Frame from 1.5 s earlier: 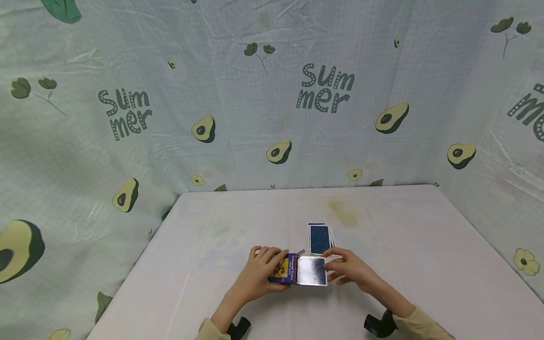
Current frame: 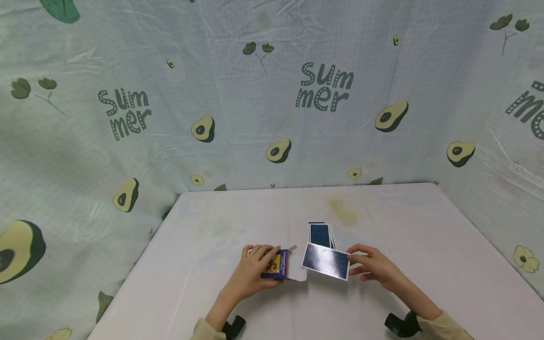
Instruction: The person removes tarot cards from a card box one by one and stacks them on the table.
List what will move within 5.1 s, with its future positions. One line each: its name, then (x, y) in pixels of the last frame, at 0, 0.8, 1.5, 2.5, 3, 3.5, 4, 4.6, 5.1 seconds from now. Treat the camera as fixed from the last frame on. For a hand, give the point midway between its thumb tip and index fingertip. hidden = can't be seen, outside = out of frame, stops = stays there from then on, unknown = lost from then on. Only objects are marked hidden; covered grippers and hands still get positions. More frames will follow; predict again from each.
blue-backed tarot card: (326, 262) (328, 245) (327, 238) (326, 235) (322, 236) stops
right hand: (342, 255) (344, 241) (341, 240) (333, 242) (330, 245) (331, 246) (334, 247) stops

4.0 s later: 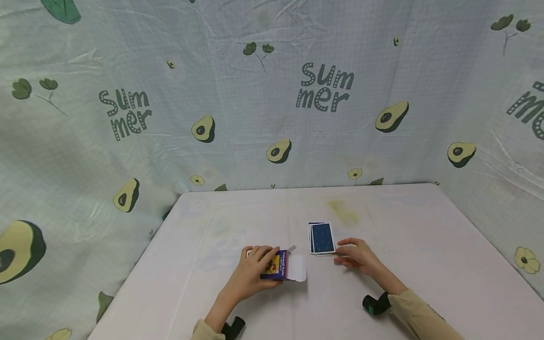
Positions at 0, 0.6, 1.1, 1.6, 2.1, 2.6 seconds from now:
purple and yellow tarot card box: (274, 265) (274, 265) (270, 261) (270, 249) (273, 243) (277, 245)

